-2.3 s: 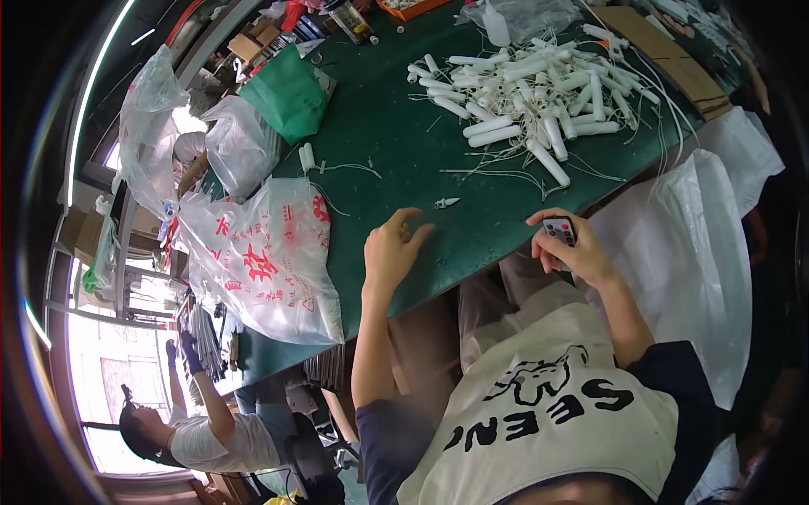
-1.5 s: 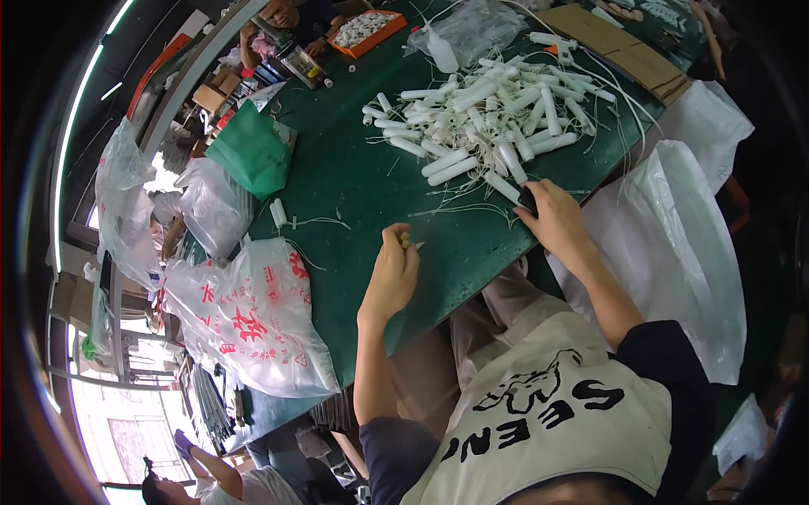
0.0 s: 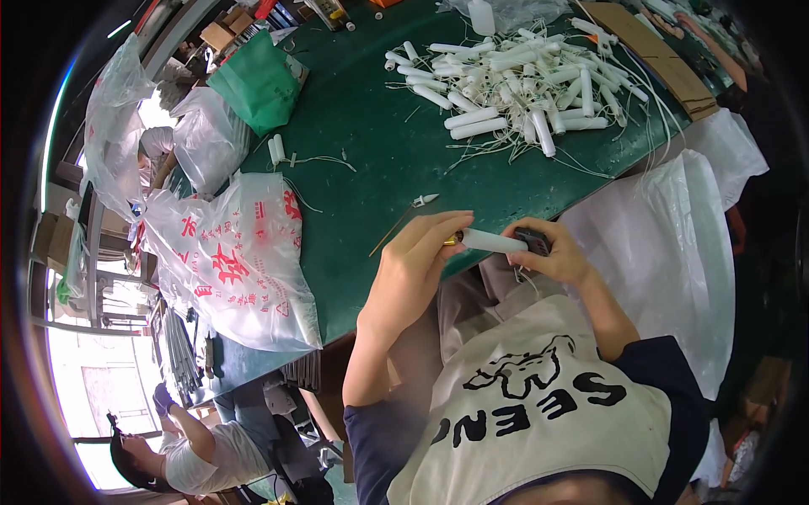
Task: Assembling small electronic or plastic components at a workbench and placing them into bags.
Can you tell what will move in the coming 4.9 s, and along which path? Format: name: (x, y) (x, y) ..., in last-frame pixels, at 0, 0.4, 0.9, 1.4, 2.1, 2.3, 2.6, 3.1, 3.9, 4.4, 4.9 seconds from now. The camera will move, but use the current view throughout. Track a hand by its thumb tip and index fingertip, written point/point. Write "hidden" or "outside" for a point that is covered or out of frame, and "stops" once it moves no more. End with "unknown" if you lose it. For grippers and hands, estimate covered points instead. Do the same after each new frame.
small black remote control: (532, 240) (529, 242) (520, 246) (522, 245) (527, 243) (529, 244) (527, 249) (553, 224) (566, 248) (510, 257) (551, 229)
thin stick with white flame tip: (407, 213) (407, 213) (407, 213) (407, 213) (465, 220) (476, 225) (477, 231) (451, 236) (439, 243) (466, 241) (446, 211)
white LED candle tube with wire: (493, 242) (492, 243) (481, 249) (485, 244) (493, 241) (496, 243) (494, 252) (475, 258) (458, 261) (478, 262) (511, 232)
left hand: (454, 241)/(463, 219) (450, 237)/(459, 198) (440, 242)/(457, 203) (395, 227)/(387, 219) (447, 227)/(454, 238) (459, 230)/(463, 241) (466, 244)/(478, 238) (443, 250)/(461, 248) (429, 259)/(446, 259) (454, 250)/(470, 250) (432, 214)/(431, 211)
right hand: (512, 258)/(505, 240) (509, 260)/(502, 242) (500, 264)/(494, 246) (503, 259)/(496, 244) (508, 258)/(502, 243) (511, 259)/(504, 244) (509, 266)/(502, 251) (536, 223)/(521, 221) (563, 220)/(550, 233) (496, 274)/(490, 248) (526, 233)/(528, 215)

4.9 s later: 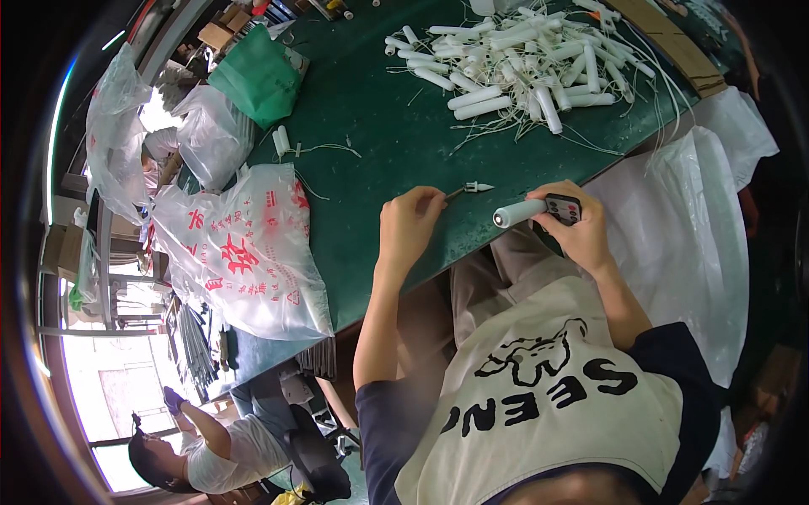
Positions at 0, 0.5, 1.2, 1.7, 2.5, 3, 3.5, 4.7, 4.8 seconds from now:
small black remote control: (561, 208) (533, 217) (538, 190) (507, 191) (549, 157) (550, 157) (556, 162) (567, 177) (572, 176)
white LED candle tube with wire: (520, 212) (490, 206) (487, 179) (458, 170) (283, 119) (290, 132) stops
white LED candle tube with wire: (483, 107) (483, 107) (483, 107) (483, 107) (483, 107) (483, 107) (483, 107) (473, 121) (460, 112)
pair of yellow batteries: hidden hidden (458, 200) (436, 187) hidden hidden hidden (444, 136) (423, 128)
left hand: (440, 196)/(439, 194) (445, 165)/(487, 183) (453, 170)/(476, 191) (462, 183)/(467, 174) (293, 121)/(279, 136) (297, 133)/(276, 150) (293, 138)/(276, 153) (457, 135)/(443, 132) (442, 122)/(430, 125)
right hand: (536, 213)/(537, 195) (529, 203)/(516, 184) (526, 179)/(518, 158) (474, 206)/(481, 179) (531, 151)/(528, 145) (531, 152)/(529, 147) (538, 154)/(538, 149) (551, 170)/(550, 163) (558, 168)/(557, 162)

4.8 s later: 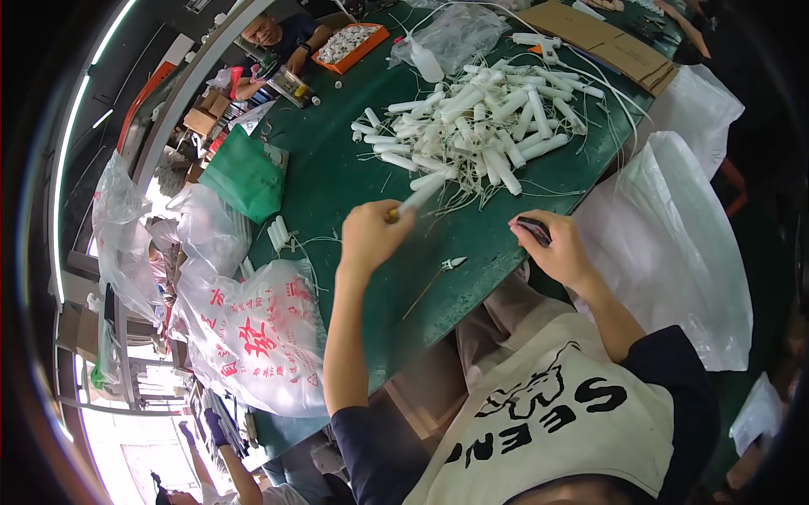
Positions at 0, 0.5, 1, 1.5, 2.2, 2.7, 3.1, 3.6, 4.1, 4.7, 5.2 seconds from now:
small black remote control: (533, 230) (545, 216) (548, 219) (544, 224) (543, 227) (549, 245) (513, 282) (505, 286) (504, 287) (501, 289) (510, 279)
white LED candle tube with wire: (421, 196) (287, 193) (365, 213) (393, 227) (344, 196) (416, 290) (476, 291) (468, 288) (468, 291) (463, 293) (475, 277)
white LED candle tube with wire: (431, 178) (381, 217) (403, 248) (386, 187) (372, 204) stops
white LED candle tube with wire: (398, 162) (381, 172) (386, 179) stops
pair of yellow batteries: (393, 215) (365, 216) (335, 219) (364, 228) hidden hidden (431, 284) (435, 278) (433, 283) (432, 289) hidden
left hand: (408, 207)/(400, 209) (267, 209)/(302, 215) (348, 206)/(350, 229) (376, 215)/(372, 230) (303, 196)/(325, 198) (363, 234)/(405, 246) (449, 264)/(462, 260) (417, 265)/(418, 223) (428, 271)/(436, 233) (417, 259)/(425, 216) (429, 280)/(414, 269)
right hand: (518, 227)/(517, 220) (528, 212)/(527, 208) (530, 215)/(530, 211) (527, 221)/(527, 216) (525, 223)/(525, 218) (524, 245)/(516, 238) (495, 315)/(488, 289) (485, 309)/(482, 285) (484, 308)/(483, 283) (483, 308)/(478, 285) (490, 295)/(489, 272)

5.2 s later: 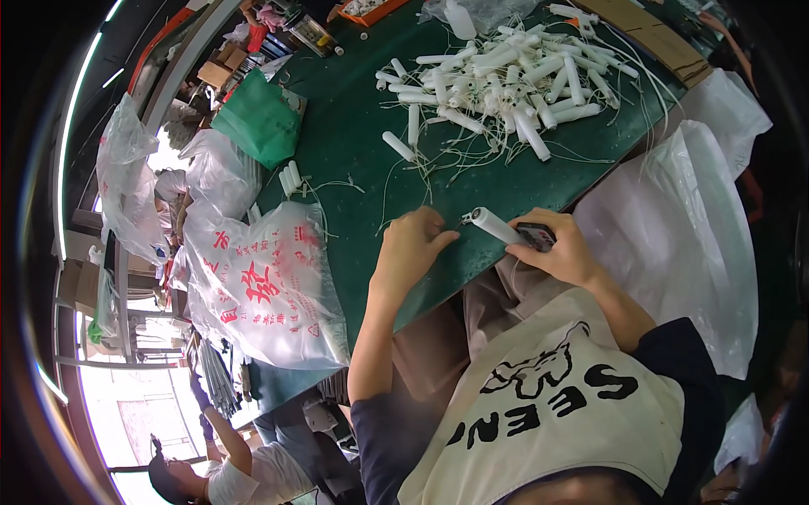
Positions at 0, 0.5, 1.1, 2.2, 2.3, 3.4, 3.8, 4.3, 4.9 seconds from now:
small black remote control: (535, 236) (539, 238) (540, 247) (539, 251) (541, 252) (536, 262) (544, 233) (558, 247) (537, 248)
thin stick with white flame tip: (458, 223) (453, 213) (487, 224) (411, 238) (447, 223) (485, 249) (476, 258) (470, 267) (468, 261)
white LED candle tube with wire: (501, 229) (501, 231) (503, 243) (504, 246) (504, 246) (499, 263) (487, 267) (476, 278) (477, 273)
left hand: (450, 230)/(435, 217) (441, 224)/(435, 223) (478, 235)/(475, 215) (408, 266)/(441, 159) (437, 259)/(450, 164) (483, 261)/(506, 247) (475, 269)/(488, 270) (467, 281)/(482, 278) (467, 273)/(479, 275)
right hand: (513, 250)/(514, 225) (516, 251)/(516, 228) (517, 261)/(516, 239) (515, 267)/(516, 244) (518, 268)/(517, 246) (515, 275)/(510, 252) (528, 237)/(520, 218) (549, 229)/(537, 240) (526, 228)/(506, 229)

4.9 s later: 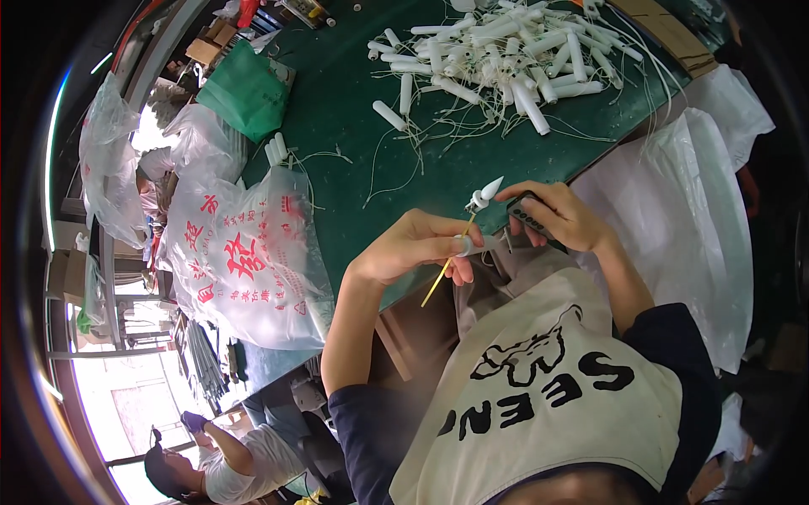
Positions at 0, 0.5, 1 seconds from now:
small black remote control: (536, 221) (529, 219) (522, 234)
thin stick with white flame tip: (464, 231) (454, 223) (458, 194)
white LED candle tube with wire: (474, 244) (489, 227) (491, 227)
left hand: (464, 244)/(475, 247) (460, 232)/(464, 228) (462, 200)/(467, 201)
right hand: (524, 200)/(503, 201) (503, 241)/(500, 213) (505, 260)/(492, 230)

